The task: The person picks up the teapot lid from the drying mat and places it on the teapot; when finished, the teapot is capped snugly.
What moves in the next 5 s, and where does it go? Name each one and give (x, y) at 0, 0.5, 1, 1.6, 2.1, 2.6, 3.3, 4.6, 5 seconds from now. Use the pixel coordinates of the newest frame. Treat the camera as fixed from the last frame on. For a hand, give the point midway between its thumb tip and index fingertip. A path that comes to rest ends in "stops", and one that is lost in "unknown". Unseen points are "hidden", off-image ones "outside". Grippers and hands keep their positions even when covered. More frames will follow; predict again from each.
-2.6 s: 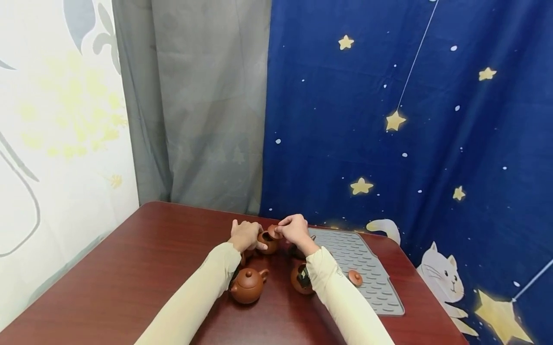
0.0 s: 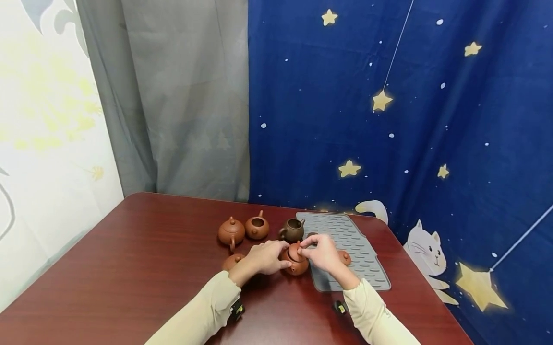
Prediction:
reddish-brown clay teapot lid: (345, 258) (345, 258) (345, 258) (344, 257) (343, 257) (343, 256) (340, 257) (291, 231) (276, 224)
left hand: (286, 257) (285, 257) (286, 257) (267, 235) (252, 221) (250, 224) stops
right hand: (294, 250) (293, 251) (302, 251) (330, 253) (339, 258) (339, 258) (336, 258) (288, 232) (273, 224)

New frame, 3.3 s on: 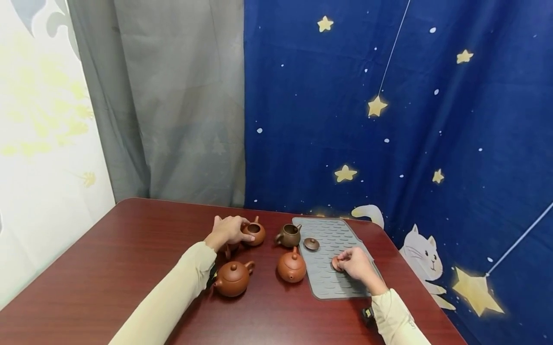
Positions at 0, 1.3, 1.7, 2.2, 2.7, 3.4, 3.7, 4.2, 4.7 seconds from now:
reddish-brown clay teapot lid: (337, 263) (288, 237) (273, 229) (261, 226) (255, 224) (253, 226) (252, 227) (250, 228) (255, 226)
right hand: (334, 263) (285, 238) (270, 229) (258, 225) (253, 225) (250, 226) (248, 226) (249, 227) (267, 222)

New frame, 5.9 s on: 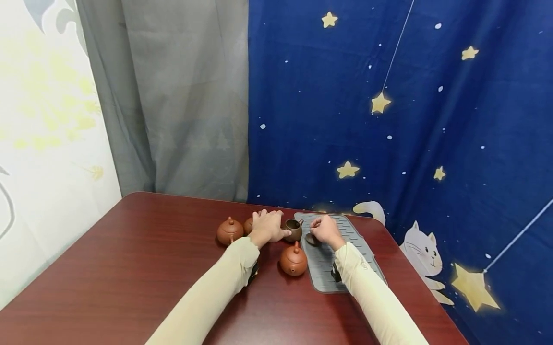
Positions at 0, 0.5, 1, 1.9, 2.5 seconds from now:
dark brown teapot lid: (313, 239) (312, 239) (311, 237) (302, 221) (295, 220)
right hand: (306, 230) (307, 235) (308, 234) (298, 219) (292, 218)

